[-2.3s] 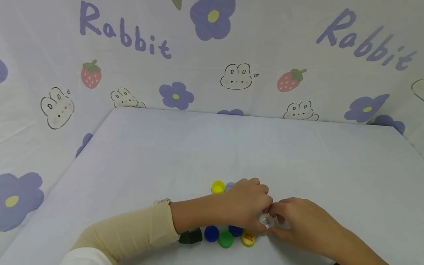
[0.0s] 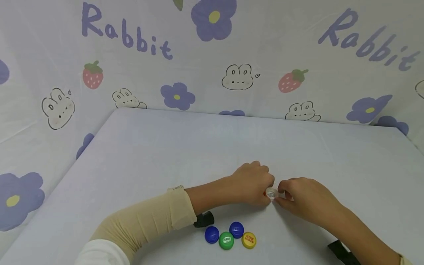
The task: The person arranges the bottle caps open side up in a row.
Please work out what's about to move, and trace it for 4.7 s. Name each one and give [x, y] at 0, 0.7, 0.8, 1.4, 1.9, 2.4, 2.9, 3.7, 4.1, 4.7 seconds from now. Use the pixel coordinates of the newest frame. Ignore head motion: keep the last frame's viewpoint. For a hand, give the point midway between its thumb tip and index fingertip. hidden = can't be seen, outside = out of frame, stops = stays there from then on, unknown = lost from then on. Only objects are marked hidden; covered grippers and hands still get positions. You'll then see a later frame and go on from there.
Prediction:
dark blue bottle cap: [237, 230] [237, 230] [237, 230] [237, 230] [237, 229] [236, 230] [236, 229] [235, 225] [237, 219] [237, 223]
left hand: [265, 189] [256, 195] [253, 200] [237, 221] [233, 217] [233, 221] [233, 221] [234, 220] [234, 215] [236, 215]
right hand: [275, 194] [272, 202] [268, 206] [245, 226] [242, 224] [242, 226] [243, 225] [243, 223] [246, 216] [245, 215]

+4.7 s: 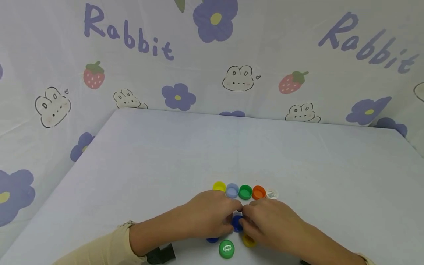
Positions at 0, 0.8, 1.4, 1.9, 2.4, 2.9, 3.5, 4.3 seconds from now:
dark blue bottle cap: [238, 223] [237, 225] [230, 218] [220, 209] [218, 205] [217, 202] stops
left hand: [236, 215] [233, 219] [226, 214] [217, 207] [215, 203] [214, 201] [214, 200] [207, 213]
right hand: [246, 215] [244, 223] [239, 218] [231, 209] [228, 204] [228, 201] [229, 200] [234, 216]

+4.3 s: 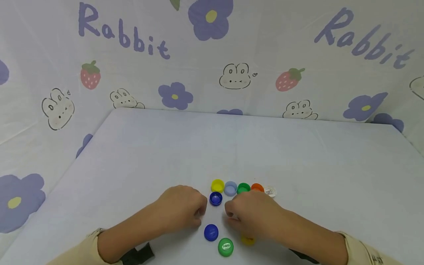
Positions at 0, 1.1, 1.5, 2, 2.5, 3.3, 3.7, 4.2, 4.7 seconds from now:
dark blue bottle cap: [211, 233] [212, 231] [212, 231] [213, 232] [212, 228] [213, 217] [214, 219] stops
left hand: [205, 212] [213, 225] [212, 226] [213, 226] [213, 223] [217, 213] [216, 211] [217, 214] [212, 216]
right hand: [232, 214] [222, 225] [220, 225] [221, 225] [220, 224] [222, 216] [224, 215] [223, 215] [227, 216]

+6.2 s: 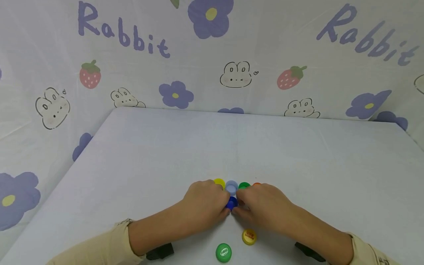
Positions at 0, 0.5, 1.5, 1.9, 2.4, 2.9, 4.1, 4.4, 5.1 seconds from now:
left hand: [226, 201] [226, 201] [226, 221] [225, 242] [226, 244] [226, 245] [225, 246] [224, 240] [225, 234]
right hand: [240, 204] [241, 201] [240, 220] [232, 239] [232, 245] [232, 245] [235, 247] [235, 242] [237, 238]

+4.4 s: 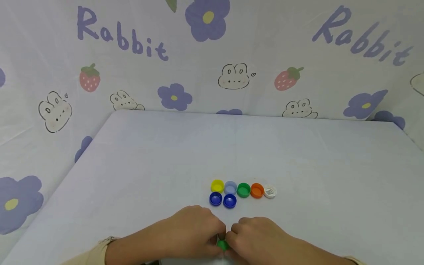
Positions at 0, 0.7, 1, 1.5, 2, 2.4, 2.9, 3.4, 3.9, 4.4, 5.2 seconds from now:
green bottle cap with white logo: [223, 244] [227, 252] [227, 250] [227, 252] [236, 221] [241, 208] [243, 206] stops
left hand: [223, 240] [224, 234] [223, 237] [222, 242] [231, 216] [233, 203] [237, 199] [236, 199] [235, 200] [238, 216] [243, 230]
right hand: [234, 241] [236, 238] [238, 244] [237, 247] [241, 221] [246, 210] [248, 207] [250, 206] [251, 206] [267, 226] [253, 231]

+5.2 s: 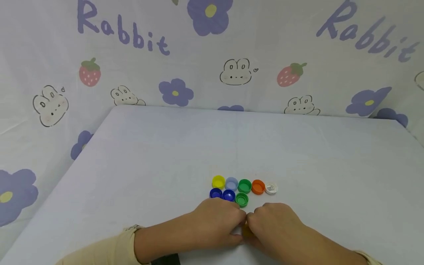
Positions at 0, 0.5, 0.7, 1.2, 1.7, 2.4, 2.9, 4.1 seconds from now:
yellow bottle cap with red print: [247, 231] [246, 230] [246, 230] [245, 230] [244, 229] [246, 233] [246, 232] [255, 203]
left hand: [243, 226] [243, 225] [243, 225] [242, 224] [241, 219] [241, 222] [242, 222] [245, 199]
right hand: [254, 227] [253, 225] [253, 225] [252, 225] [250, 220] [251, 228] [251, 227] [264, 201]

